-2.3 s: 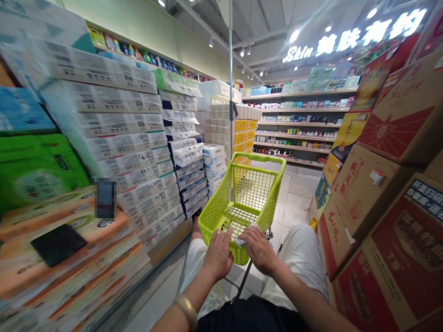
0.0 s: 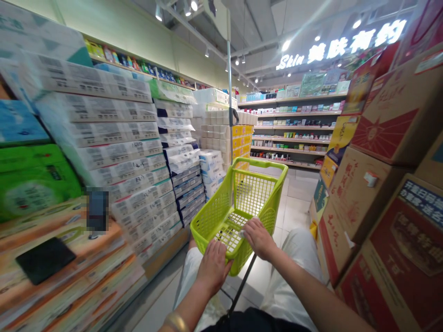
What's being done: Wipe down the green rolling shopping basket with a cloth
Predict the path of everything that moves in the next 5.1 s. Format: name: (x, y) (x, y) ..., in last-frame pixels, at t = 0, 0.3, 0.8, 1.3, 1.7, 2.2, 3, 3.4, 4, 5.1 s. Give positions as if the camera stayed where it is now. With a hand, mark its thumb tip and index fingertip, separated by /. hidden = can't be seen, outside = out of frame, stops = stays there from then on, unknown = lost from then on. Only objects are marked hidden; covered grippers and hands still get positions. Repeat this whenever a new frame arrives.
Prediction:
small white cloth: (246, 230) (234, 246) (235, 243) (241, 233) (244, 227) (246, 226) (228, 251) (242, 228) (238, 235) (239, 232)
left hand: (230, 259)/(227, 250) (229, 258)/(227, 250) (229, 257)/(227, 251) (228, 258)/(227, 249) (226, 259)/(226, 249) (224, 260)/(226, 248) stops
right hand: (243, 234)/(240, 233) (236, 247)/(231, 246) (235, 244)/(232, 243) (240, 236)/(237, 236) (244, 229)/(241, 230) (245, 227)/(242, 229) (230, 250)/(227, 250) (242, 229)/(239, 230) (237, 236)/(234, 237) (238, 233)/(236, 237)

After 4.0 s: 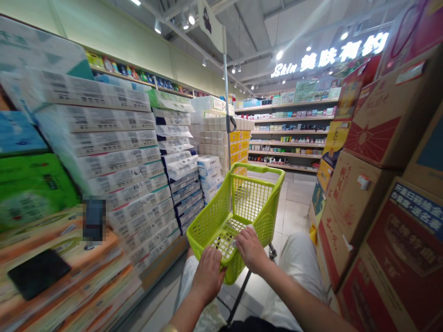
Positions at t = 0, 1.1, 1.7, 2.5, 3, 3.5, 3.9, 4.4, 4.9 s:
small white cloth: (237, 241) (239, 237) (240, 242) (239, 242) (232, 252) (227, 261) (243, 237) (246, 234) (243, 241)
right hand: (236, 242)/(233, 243) (237, 239)/(235, 243) (233, 249)/(231, 251) (236, 242)/(235, 245) (231, 253)/(230, 254) (227, 262)/(226, 263) (237, 243)/(235, 247) (244, 233)/(242, 238) (241, 242)/(240, 246)

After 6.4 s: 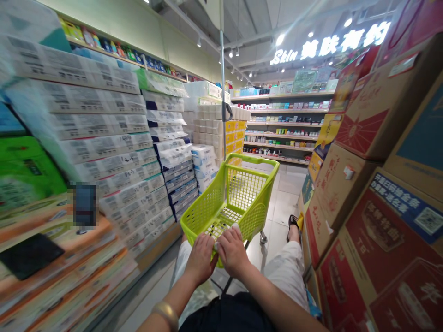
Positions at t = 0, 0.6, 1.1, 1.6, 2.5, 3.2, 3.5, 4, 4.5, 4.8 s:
green rolling shopping basket: (231, 204) (231, 203) (232, 202) (232, 202) (232, 202) (232, 202) (234, 202) (241, 205) (248, 207) (249, 206)
small white cloth: (223, 238) (223, 237) (231, 231) (239, 221) (227, 233) (235, 222) (238, 220) (236, 219) (233, 221) (244, 215)
left hand: (217, 251)/(216, 245) (219, 250)/(218, 244) (220, 251)/(219, 245) (217, 251)/(217, 246) (215, 253)/(214, 248) (216, 255)/(216, 248) (216, 253)/(216, 246) (209, 249)/(211, 240) (218, 246)/(221, 223) (215, 246)/(218, 226)
right hand: (219, 242)/(218, 245) (219, 242)/(219, 245) (224, 238)/(222, 241) (230, 228)/(227, 228) (226, 234)/(224, 234) (235, 222)/(232, 223) (235, 222)/(233, 224) (232, 222)/(230, 225) (221, 227)/(220, 226) (243, 216)/(242, 216)

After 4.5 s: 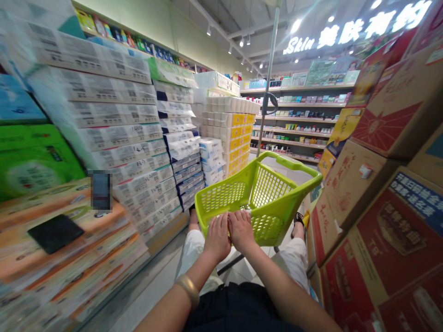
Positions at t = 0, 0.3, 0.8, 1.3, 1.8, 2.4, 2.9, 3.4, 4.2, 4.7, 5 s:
small white cloth: (239, 214) (251, 209) (237, 214) (240, 214) (264, 205) (261, 206) (249, 210) (241, 213) (239, 213) (241, 214) (251, 209)
right hand: (228, 219)/(226, 217) (250, 210)/(248, 209) (237, 215)/(235, 214) (233, 217)/(231, 216) (256, 207)/(253, 207) (262, 205)/(258, 205) (251, 211)/(248, 210) (233, 218)/(230, 216) (241, 215)/(239, 214) (234, 216)/(232, 215) (252, 209)/(250, 209)

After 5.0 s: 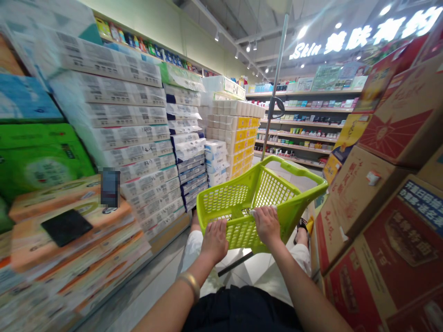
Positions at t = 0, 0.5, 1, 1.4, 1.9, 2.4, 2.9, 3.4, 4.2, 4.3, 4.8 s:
small white cloth: (255, 212) (234, 218) (243, 216) (262, 209) (256, 212) (241, 217) (240, 217) (265, 209) (245, 213) (244, 213) (258, 205)
left hand: (223, 240)/(227, 221) (223, 240)/(227, 222) (224, 239)/(228, 221) (225, 239)/(227, 220) (224, 240)/(227, 221) (224, 240)/(226, 221) (226, 240)/(228, 222) (227, 240)/(228, 221) (228, 237)/(229, 217) (227, 237)/(229, 217) (227, 225)/(227, 207)
right hand: (256, 212)/(253, 211) (235, 220)/(233, 219) (235, 219)/(233, 218) (259, 210)/(257, 210) (256, 212)/(254, 211) (241, 218)/(239, 217) (234, 220)/(232, 219) (259, 210)/(256, 211) (246, 213)/(245, 214) (244, 214)/(243, 214) (259, 205)/(256, 205)

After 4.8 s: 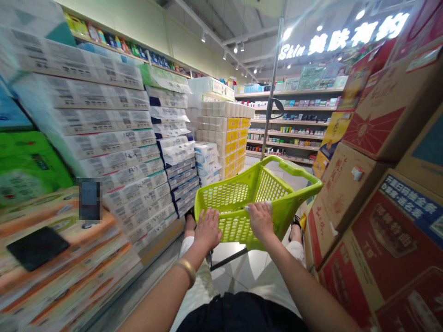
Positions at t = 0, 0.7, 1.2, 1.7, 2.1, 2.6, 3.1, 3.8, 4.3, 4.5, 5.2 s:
green rolling shopping basket: (254, 203) (253, 205) (252, 208) (251, 208) (249, 209) (246, 210) stops
small white cloth: (250, 207) (281, 195) (264, 203) (255, 207) (292, 200) (286, 200) (273, 205) (286, 203) (261, 212) (292, 200) (291, 202)
left hand: (220, 230)/(219, 211) (226, 230)/(230, 207) (223, 231)/(225, 208) (238, 236)/(241, 208) (236, 239)/(240, 211) (234, 244)/(237, 214) stops
right hand: (251, 208)/(249, 207) (283, 194)/(282, 193) (264, 205)/(262, 202) (254, 209)/(252, 206) (291, 199)/(290, 197) (285, 200)/(284, 198) (275, 206)/(273, 204) (286, 205)/(283, 202) (262, 214)/(259, 210) (293, 202)/(291, 199) (291, 202)/(290, 201)

